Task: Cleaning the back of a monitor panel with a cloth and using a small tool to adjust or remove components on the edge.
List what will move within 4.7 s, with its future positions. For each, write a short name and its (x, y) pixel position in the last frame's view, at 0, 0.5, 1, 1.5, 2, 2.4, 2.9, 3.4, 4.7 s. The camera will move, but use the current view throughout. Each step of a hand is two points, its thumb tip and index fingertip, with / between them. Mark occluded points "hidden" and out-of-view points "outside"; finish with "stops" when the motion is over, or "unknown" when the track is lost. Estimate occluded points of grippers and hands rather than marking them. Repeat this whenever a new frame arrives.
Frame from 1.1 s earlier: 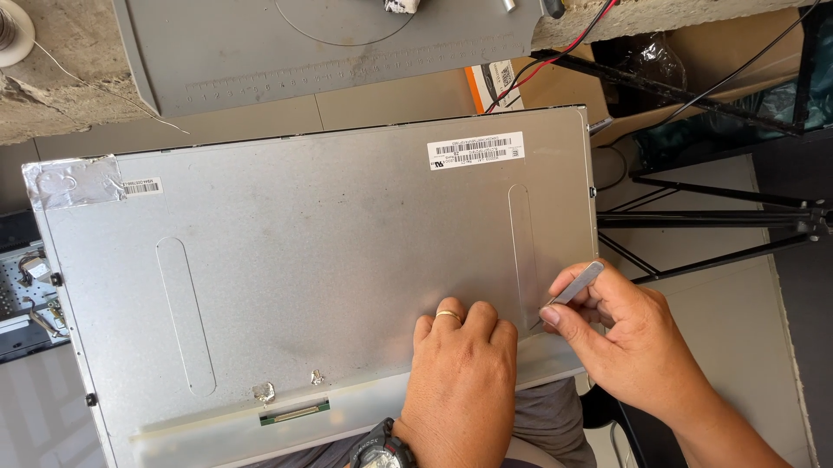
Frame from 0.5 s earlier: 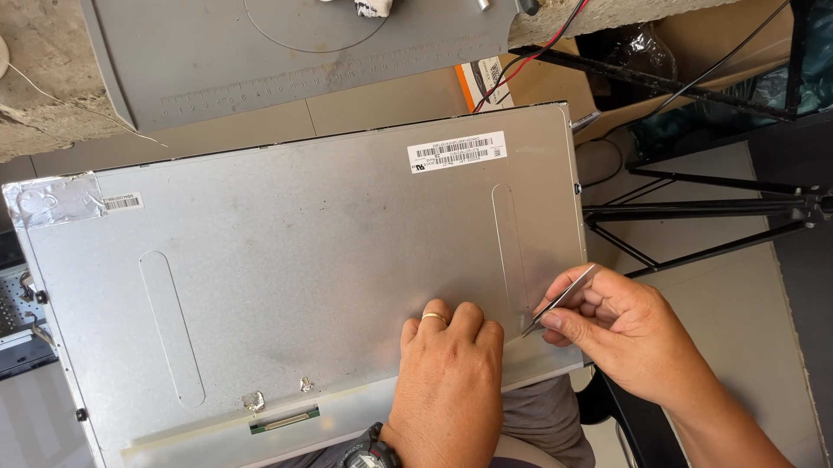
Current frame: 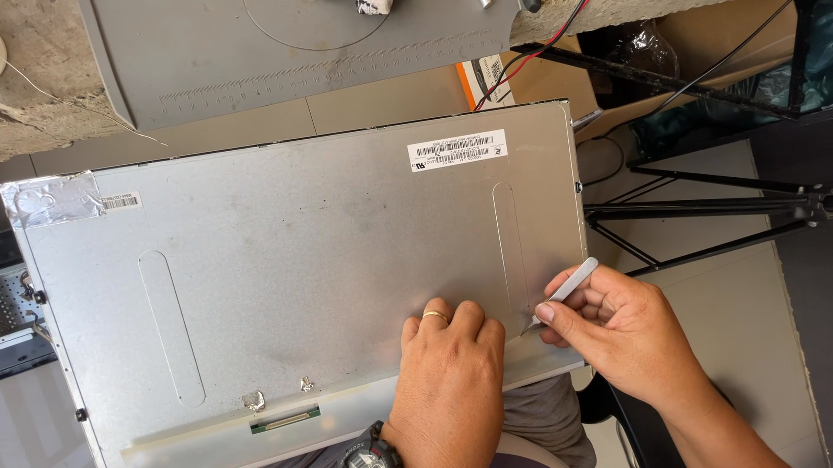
metal tweezers: (561, 294) (563, 300) (563, 298) (559, 310) (553, 300) (559, 299) (533, 288) (530, 290) (547, 295)
left hand: (473, 359)/(486, 358) (473, 357)/(485, 357) (493, 347)/(505, 353) (484, 360)/(495, 357) (488, 357)/(497, 355) (492, 347)/(505, 353) (498, 345)/(503, 354) (491, 353)/(503, 356) (486, 355)/(501, 358)
right hand: (542, 312)/(545, 306) (549, 313)/(545, 307) (548, 313)/(546, 308) (546, 325)/(543, 317) (542, 315)/(543, 311) (540, 314)/(547, 307) (524, 309)/(534, 302) (523, 312)/(533, 300) (534, 310)/(546, 302)

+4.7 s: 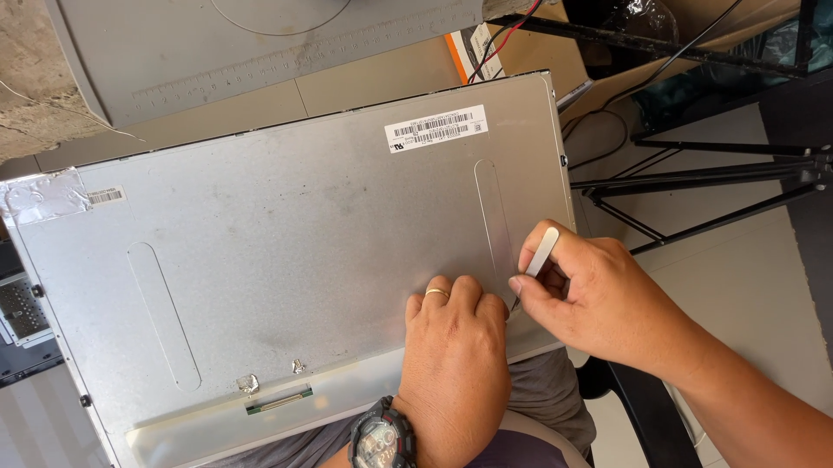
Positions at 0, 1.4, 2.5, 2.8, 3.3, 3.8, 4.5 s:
metal tweezers: (532, 270) (563, 343) (662, 274) (671, 288) (615, 299) (579, 310) (580, 315)
translucent plastic cover strip: (351, 386) (351, 386) (351, 386) (351, 386) (358, 375) (355, 379) (372, 387)
left hand: (474, 333)/(489, 335) (483, 328)/(490, 332) (481, 332)/(494, 334) (456, 342)/(479, 332) (462, 338)/(487, 334) (499, 330)/(498, 340) (504, 331)/(498, 340)
right hand: (520, 286)/(531, 277) (542, 327)/(559, 334) (643, 275)/(639, 265) (660, 279)/(623, 277) (600, 298)/(583, 292) (574, 322)/(560, 300) (573, 320)/(573, 327)

